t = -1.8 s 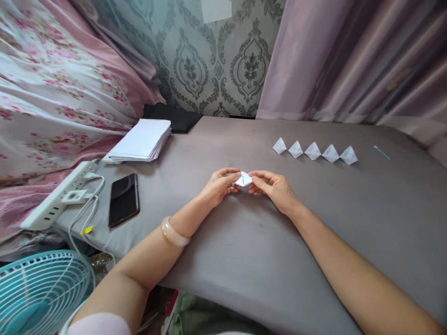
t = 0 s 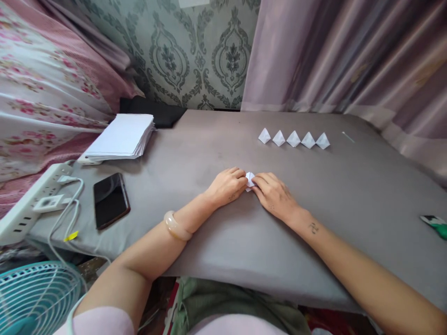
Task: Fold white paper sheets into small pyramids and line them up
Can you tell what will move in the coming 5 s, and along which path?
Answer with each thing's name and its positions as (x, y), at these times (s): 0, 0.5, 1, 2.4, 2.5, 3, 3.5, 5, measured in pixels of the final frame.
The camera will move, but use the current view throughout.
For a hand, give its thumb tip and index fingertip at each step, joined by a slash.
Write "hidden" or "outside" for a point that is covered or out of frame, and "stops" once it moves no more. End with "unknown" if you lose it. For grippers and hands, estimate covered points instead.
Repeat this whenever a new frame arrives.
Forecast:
left hand: (249, 184)/(245, 188) (246, 183)/(245, 186) (242, 179)/(242, 181) (241, 178)/(238, 180) (241, 177)/(238, 180) (240, 177)/(239, 180) (241, 177)/(250, 178) (233, 181)/(243, 183)
right hand: (254, 187)/(249, 185) (254, 186)/(250, 187) (256, 180)/(254, 186) (256, 180)/(258, 186) (256, 181)/(258, 186) (257, 179)/(259, 186) (259, 180)/(263, 183) (245, 188)/(245, 178)

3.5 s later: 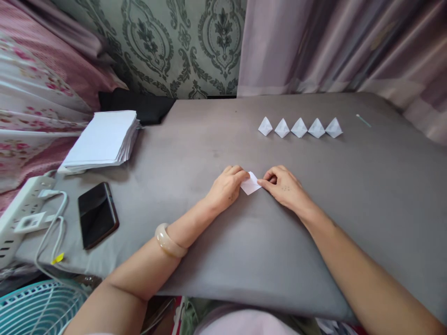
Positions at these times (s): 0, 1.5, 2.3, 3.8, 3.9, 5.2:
left hand: (240, 179)/(250, 179) (231, 184)/(242, 184) (245, 184)/(242, 185) (244, 182)/(242, 187) (244, 182)/(242, 188) (238, 183)/(235, 186)
right hand: (260, 181)/(265, 183) (245, 192)/(245, 179) (252, 180)/(252, 167) (262, 180)/(252, 181) (259, 181)/(252, 183) (254, 179)/(258, 185)

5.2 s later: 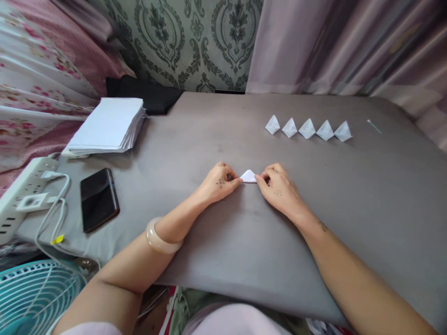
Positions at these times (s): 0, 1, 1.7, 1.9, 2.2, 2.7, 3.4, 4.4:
left hand: (241, 179)/(237, 182) (239, 178)/(240, 176) (238, 178)/(246, 178) (235, 178)/(243, 177) (231, 179)/(239, 176) (246, 175)/(244, 177) (248, 175)/(245, 174) (260, 184)/(252, 175)
right hand: (257, 177)/(261, 183) (258, 177)/(265, 180) (248, 194)/(246, 179) (249, 191)/(247, 181) (252, 187)/(246, 182) (253, 185)/(245, 183) (253, 180)/(256, 177) (259, 176)/(257, 170)

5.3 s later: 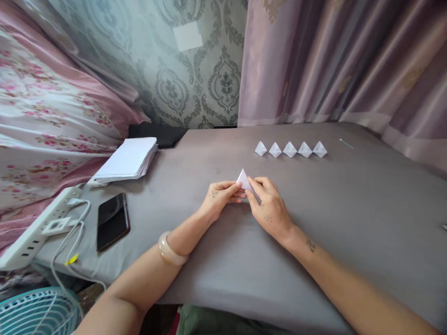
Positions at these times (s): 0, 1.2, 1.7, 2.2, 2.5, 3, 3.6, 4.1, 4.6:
small folded white paper: (243, 181) (247, 186) (250, 187) (249, 193) (249, 197) (246, 188) (249, 195) (249, 197) (249, 192)
left hand: (244, 184)/(245, 186) (247, 186)/(247, 186) (247, 184)/(251, 182) (248, 191)/(248, 193) (250, 198)/(250, 201) (247, 190)/(244, 182) (251, 192)/(246, 182) (250, 193)/(246, 196) (247, 193)/(247, 193)
right hand: (249, 191)/(245, 178) (248, 187)/(250, 188) (250, 185)/(249, 192) (251, 191)/(249, 201) (251, 193)/(253, 203) (247, 188)/(249, 187) (247, 188)/(245, 189) (247, 189)/(246, 190) (252, 191)/(248, 187)

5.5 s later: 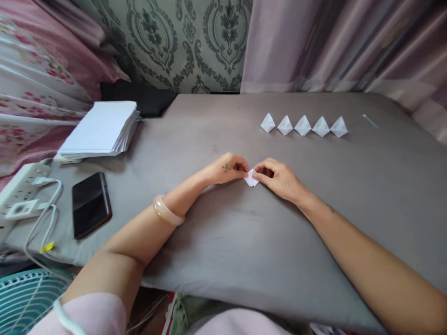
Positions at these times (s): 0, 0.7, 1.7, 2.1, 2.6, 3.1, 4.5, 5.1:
left hand: (249, 175)/(248, 175) (248, 175)/(249, 179) (244, 187)/(247, 182) (234, 173)/(244, 174) (255, 179)/(249, 180) (259, 179)/(254, 177) (248, 176)/(248, 180) (248, 175)/(244, 180)
right hand: (254, 174)/(253, 175) (256, 176)/(250, 179) (270, 176)/(257, 174) (263, 188)/(254, 187) (255, 176)/(254, 172) (259, 175)/(254, 177) (254, 174)/(249, 177) (252, 174)/(258, 178)

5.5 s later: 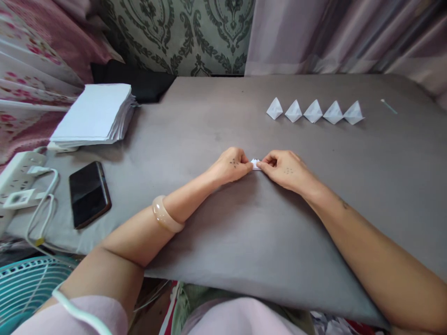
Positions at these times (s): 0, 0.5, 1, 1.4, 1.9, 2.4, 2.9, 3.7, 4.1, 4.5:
left hand: (252, 166)/(247, 170) (253, 166)/(246, 170) (253, 164)/(246, 169) (255, 165)/(251, 167) (255, 173)/(253, 172) (263, 171)/(259, 160) (266, 170)/(258, 165) (264, 170)/(257, 170) (256, 170)/(253, 166) (252, 165)/(257, 157)
right hand: (257, 163)/(264, 167) (265, 175)/(253, 166) (267, 177)/(255, 166) (264, 173)/(254, 167) (261, 171)/(260, 158) (261, 170)/(258, 168) (263, 171)/(257, 168) (262, 170)/(264, 173) (261, 170)/(257, 165) (266, 170)/(264, 158)

